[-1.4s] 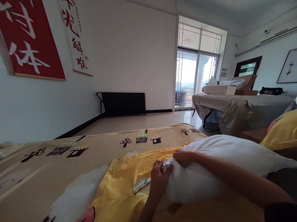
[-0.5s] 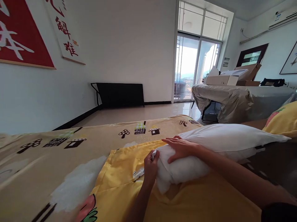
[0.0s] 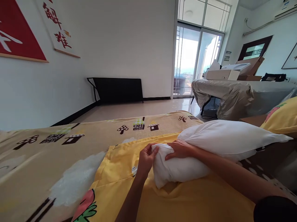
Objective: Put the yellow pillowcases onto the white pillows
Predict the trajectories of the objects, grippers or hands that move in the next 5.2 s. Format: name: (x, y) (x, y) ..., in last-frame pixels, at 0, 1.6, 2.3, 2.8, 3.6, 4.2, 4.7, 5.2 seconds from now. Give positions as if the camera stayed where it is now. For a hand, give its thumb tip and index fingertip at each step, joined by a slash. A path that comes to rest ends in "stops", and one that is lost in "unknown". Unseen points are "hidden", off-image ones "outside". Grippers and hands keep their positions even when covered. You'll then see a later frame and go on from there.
white pillow: (213, 146) (203, 143) (211, 147) (220, 149) (220, 144) (226, 168) (229, 170) (216, 181)
yellow pillowcase with carrot print: (162, 192) (157, 188) (152, 193) (158, 194) (162, 203) outside outside outside
left hand: (158, 146)/(156, 147) (153, 177)/(151, 186) (149, 162)/(153, 159) (151, 145)/(149, 148) (127, 162)/(129, 161) (149, 148)/(145, 152) (146, 152)/(144, 161) (146, 167)/(146, 167)
right hand: (165, 160)/(168, 151) (158, 160)/(163, 157) (154, 183)/(162, 176) (156, 180)/(160, 178) (152, 163)/(156, 160) (142, 171)/(143, 170) (143, 185)/(144, 170) (176, 152)/(171, 140)

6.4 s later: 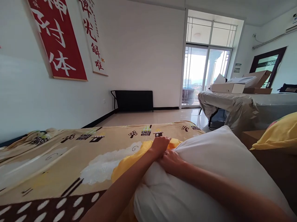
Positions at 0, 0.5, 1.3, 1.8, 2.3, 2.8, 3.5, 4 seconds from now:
white pillow: (209, 179) (207, 177) (206, 169) (204, 168) (207, 161) (208, 157) stops
yellow pillowcase with carrot print: (130, 176) (136, 164) (140, 156) (137, 162) (146, 180) (157, 179) (160, 176) (163, 176)
left hand: (167, 143)/(168, 143) (175, 147)/(175, 148) (178, 130)/(178, 136) (156, 165)/(157, 169) (150, 169)/(150, 172) (147, 156)/(146, 157) (147, 152)/(146, 158) (163, 149)/(162, 156)
right hand: (161, 161)/(159, 161) (162, 160)/(160, 158) (181, 143)/(183, 141) (176, 149)/(174, 148) (169, 174)/(160, 165) (172, 162)/(161, 152) (171, 154)/(161, 144) (168, 160)/(163, 157)

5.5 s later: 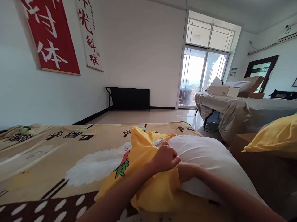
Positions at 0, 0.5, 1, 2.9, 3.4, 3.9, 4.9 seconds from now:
white pillow: hidden (201, 170) (198, 171) (190, 149) stops
yellow pillowcase with carrot print: (151, 179) (138, 167) (131, 171) (160, 174) (163, 171) (166, 170) (168, 168)
left hand: (175, 158)/(170, 165) (170, 178)/(163, 182) (126, 143)/(127, 143) (122, 173)/(121, 174) (128, 165)/(126, 167) (131, 174)/(131, 175) (132, 165)/(135, 161)

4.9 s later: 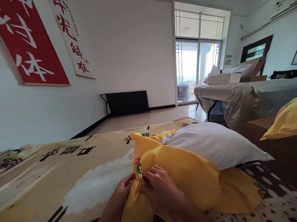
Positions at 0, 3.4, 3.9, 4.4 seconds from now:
left hand: (141, 180)/(143, 172) (137, 180)/(138, 183) (145, 186)/(149, 188) (145, 191)/(144, 186)
right hand: (141, 189)/(143, 184) (143, 179)/(139, 182) (154, 168)/(150, 170) (145, 183)/(141, 186)

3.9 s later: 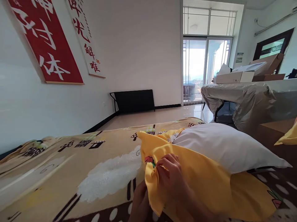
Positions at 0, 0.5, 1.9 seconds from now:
right hand: (161, 165)/(158, 167) (153, 179)/(149, 181) (155, 177)/(155, 179)

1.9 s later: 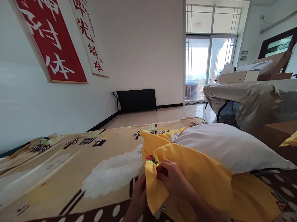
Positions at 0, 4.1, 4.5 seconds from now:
yellow pillowcase with carrot print: (197, 176) (177, 181) (176, 184)
left hand: (155, 181)/(156, 178) (122, 174)/(129, 167) (128, 175)/(125, 169)
right hand: (157, 175)/(156, 177) (132, 173)/(134, 174) (129, 173)/(134, 171)

